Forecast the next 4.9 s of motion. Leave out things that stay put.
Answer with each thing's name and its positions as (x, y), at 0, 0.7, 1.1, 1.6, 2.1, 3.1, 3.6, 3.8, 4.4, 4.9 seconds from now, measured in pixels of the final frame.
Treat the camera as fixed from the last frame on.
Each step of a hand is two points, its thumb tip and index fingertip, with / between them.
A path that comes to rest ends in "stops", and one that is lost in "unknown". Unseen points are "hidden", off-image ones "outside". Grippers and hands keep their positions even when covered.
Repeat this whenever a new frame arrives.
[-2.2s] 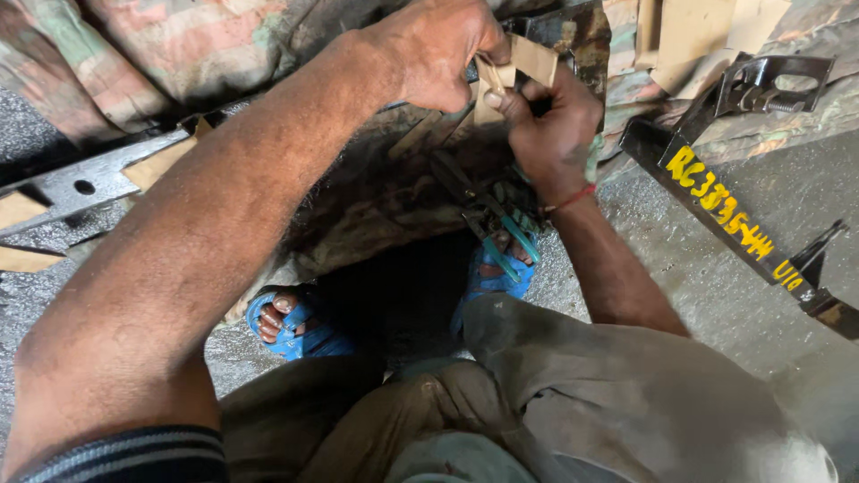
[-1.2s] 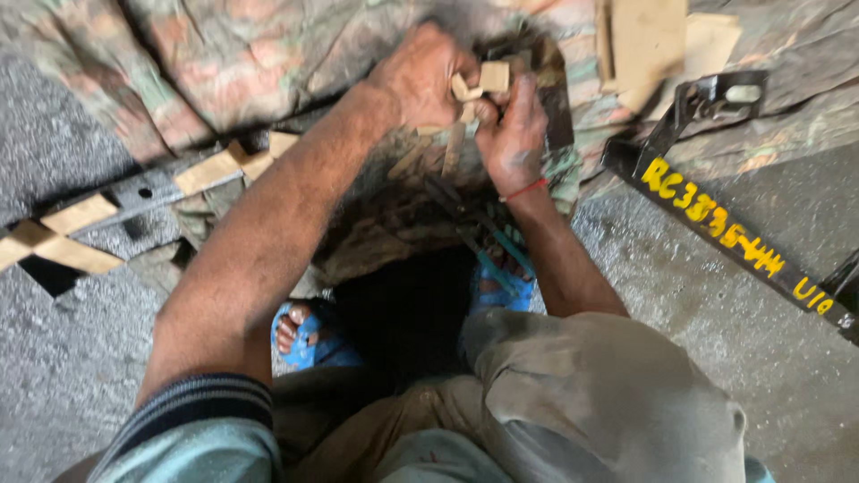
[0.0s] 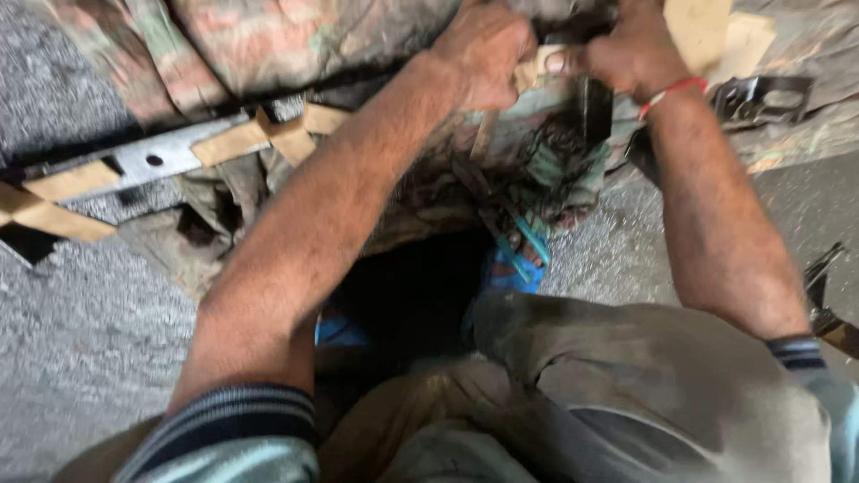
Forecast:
folded cardboard strip spacer: (540, 64) (510, 68) (499, 76) (506, 80) (480, 93) (522, 67) (477, 211) (454, 229) (416, 295) (449, 256)
left hand: (501, 111)/(515, 100) (486, 86)/(508, 65) (492, 84)/(505, 63) (511, 84)/(494, 70) (477, 118)/(500, 95) (528, 72)/(538, 35) (441, 228)/(454, 171) (416, 229)/(426, 195) (384, 276)/(395, 254) (415, 240)/(427, 222)
right hand: (536, 77)/outside (541, 58)/(518, 53) (501, 80)/(514, 56) (512, 83)/(522, 59) (520, 101)/(531, 76) (554, 55)/(558, 32) (527, 188)/(538, 170) (496, 209)/(501, 192) (489, 247)/(435, 249) (459, 196)/(451, 213)

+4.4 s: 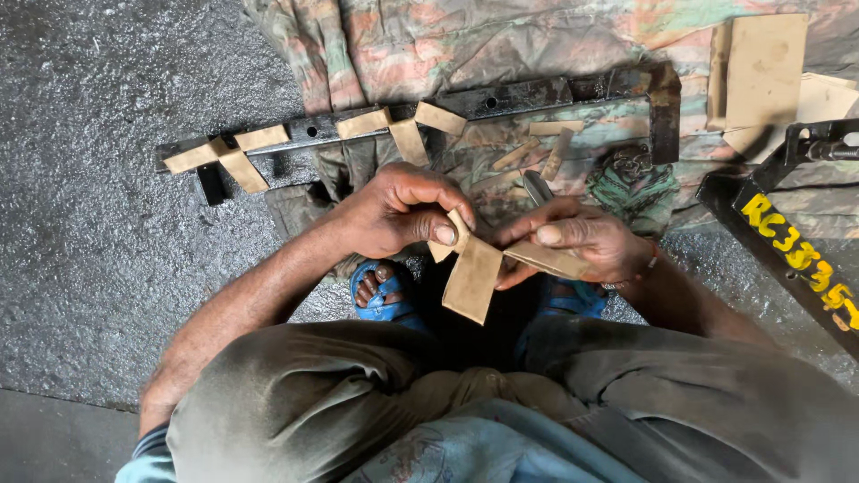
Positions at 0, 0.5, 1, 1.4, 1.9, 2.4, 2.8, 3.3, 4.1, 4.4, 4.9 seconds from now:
folded cardboard strip spacer: (481, 266) (510, 259) (493, 255) (495, 233) (501, 222) (502, 255) (497, 216) (504, 220) (508, 193) (500, 212) (545, 173)
left hand: (457, 238)/(469, 223) (486, 230)/(499, 218) (468, 227)/(477, 216) (463, 211)/(478, 210) (464, 192)/(488, 207) (481, 224)/(495, 223) (481, 205)/(474, 162) (484, 218)/(492, 183) (485, 199)/(491, 163) (486, 222)/(488, 192) (524, 200)/(540, 153)
right hand: (549, 233)/(502, 238) (529, 207)/(520, 224) (530, 253)/(509, 244) (515, 228)/(505, 222) (515, 208)/(495, 198) (514, 248)/(503, 237) (496, 215)/(495, 197) (502, 228)/(554, 188) (493, 190)/(502, 174) (502, 215)/(508, 195) (541, 197)/(559, 154)

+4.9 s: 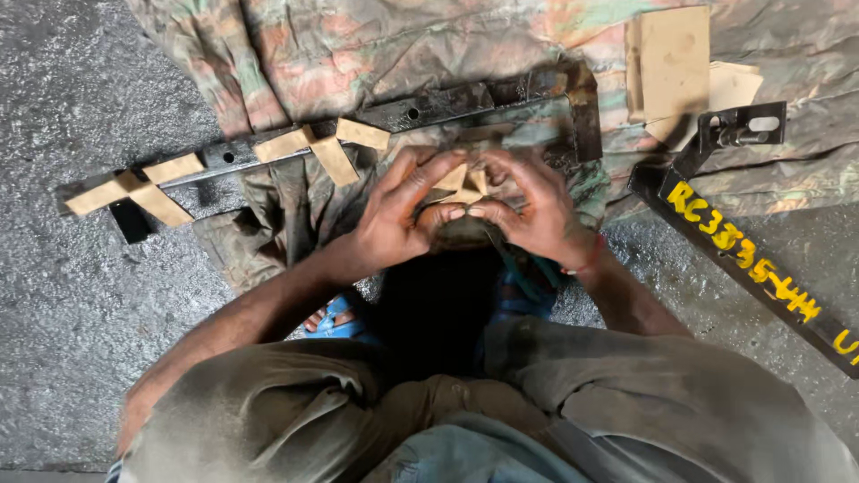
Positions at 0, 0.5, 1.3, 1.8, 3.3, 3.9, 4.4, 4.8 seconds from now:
folded cardboard strip spacer: (458, 188) (510, 109) (527, 102) stops
stack of rectangular cardboard pieces: (671, 63) (671, 63) (671, 63) (671, 63) (814, 59) (500, 63) (488, 242) (498, 290)
pointed cardboard piece: (734, 86) (734, 86) (734, 86) (734, 86) (734, 86) (734, 86) (734, 86) (820, 208)
left hand: (454, 210)/(461, 164) (494, 120)/(510, 81) (481, 136)/(507, 66) (450, 185)/(470, 115) (660, 168)/(661, 36) (540, 55)/(537, 44) (523, 288)/(558, 259) unknown
right hand: (471, 205)/(483, 161) (533, 110)/(537, 80) (537, 112)/(573, 61) (728, 82)/(746, 30) (754, 108)/(768, 82) (738, 153)/(752, 128) (744, 168)/(725, 163) (783, 270)/(807, 270)

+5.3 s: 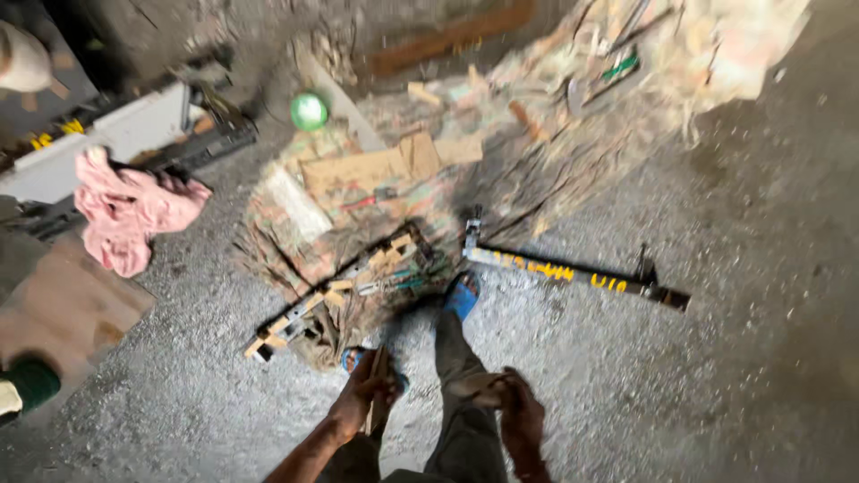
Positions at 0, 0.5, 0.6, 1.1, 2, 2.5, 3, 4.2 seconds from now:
stack of rectangular cardboard pieces: (377, 376) (496, 307) (501, 289) outside outside outside outside outside
pointed cardboard piece: (481, 386) (537, 299) (538, 293) (557, 127) outside outside outside hidden
left hand: (388, 375)/(393, 353) (522, 335)/(512, 306) (526, 314)/(516, 282) outside outside outside outside outside
right hand: (502, 382)/(500, 374) (549, 327)/(570, 248) (557, 317)/(581, 231) (555, 18)/outside outside outside outside outside

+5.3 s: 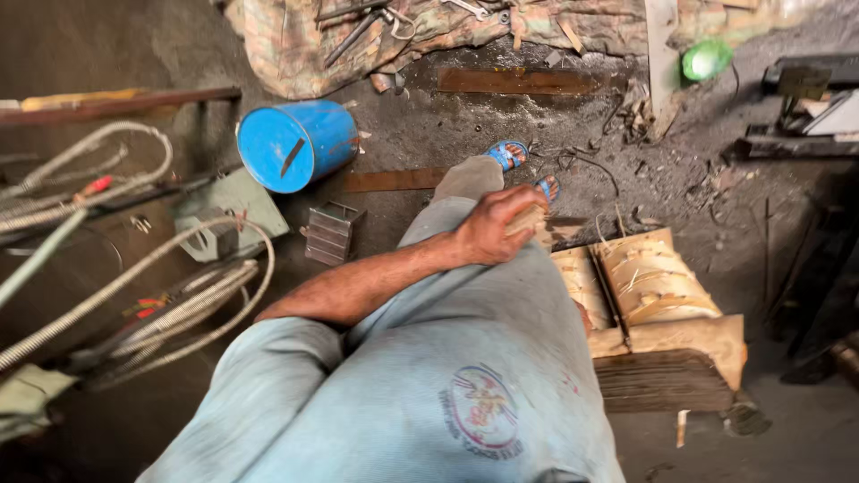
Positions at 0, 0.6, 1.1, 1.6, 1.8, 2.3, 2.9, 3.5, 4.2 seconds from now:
stack of rectangular cardboard pieces: (529, 219) (417, 199) (396, 180) (396, 182) (404, 200) (394, 143) (612, 272) (598, 482) (517, 423)
pointed cardboard piece: hidden (433, 204) hidden hidden hidden (420, 176) (593, 307) (561, 477) (502, 426)
ball-peen hammer: (356, 35) (356, 35) (358, 55) (361, 75) (369, 89) (522, 200) (447, 291) (390, 240) (377, 253)
left hand: (531, 230)/(542, 208) (424, 200)/(420, 182) (391, 186)/(393, 184) (389, 188)/(392, 185) (399, 208)/(403, 201) (409, 159)/(407, 153) (599, 288)/(612, 286) (576, 475)/(582, 478) (519, 411)/(516, 435)
right hand: (553, 309)/(547, 304) (510, 173)/(506, 167) unknown

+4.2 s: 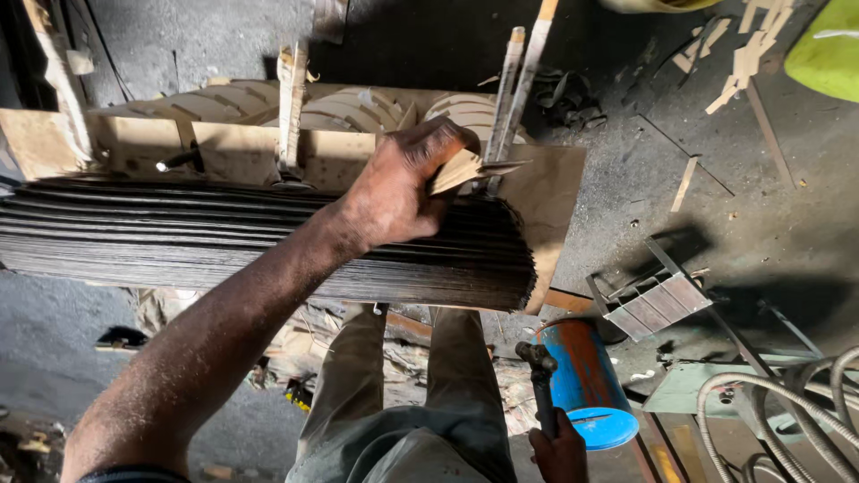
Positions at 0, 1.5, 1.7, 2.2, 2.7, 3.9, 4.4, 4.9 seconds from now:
stack of rectangular cardboard pieces: (456, 170) (495, 219) (496, 210) (496, 195) (490, 176) (242, 198) (184, 299) (203, 215)
pointed cardboard piece: (499, 169) hidden hidden hidden hidden (287, 240) (302, 293) (255, 175)
ball-peen hammer: (542, 396) (588, 334) (560, 318) (592, 347) (525, 286) (399, 272) (389, 303) (430, 297)
left hand: (442, 200)/(472, 139) (459, 240)/(508, 194) (466, 226)/(508, 188) (469, 207)/(493, 186) (469, 199)/(503, 175) (263, 216)/(285, 201) (232, 364)/(238, 341) (236, 214)/(229, 189)
right hand: (533, 429)/(539, 414) (571, 359)/(577, 321) (556, 353)/(568, 314) (558, 350)/(571, 304) (518, 318)/(545, 265) (320, 297)/(379, 254) (317, 308)/(364, 268) (369, 298)/(402, 276)

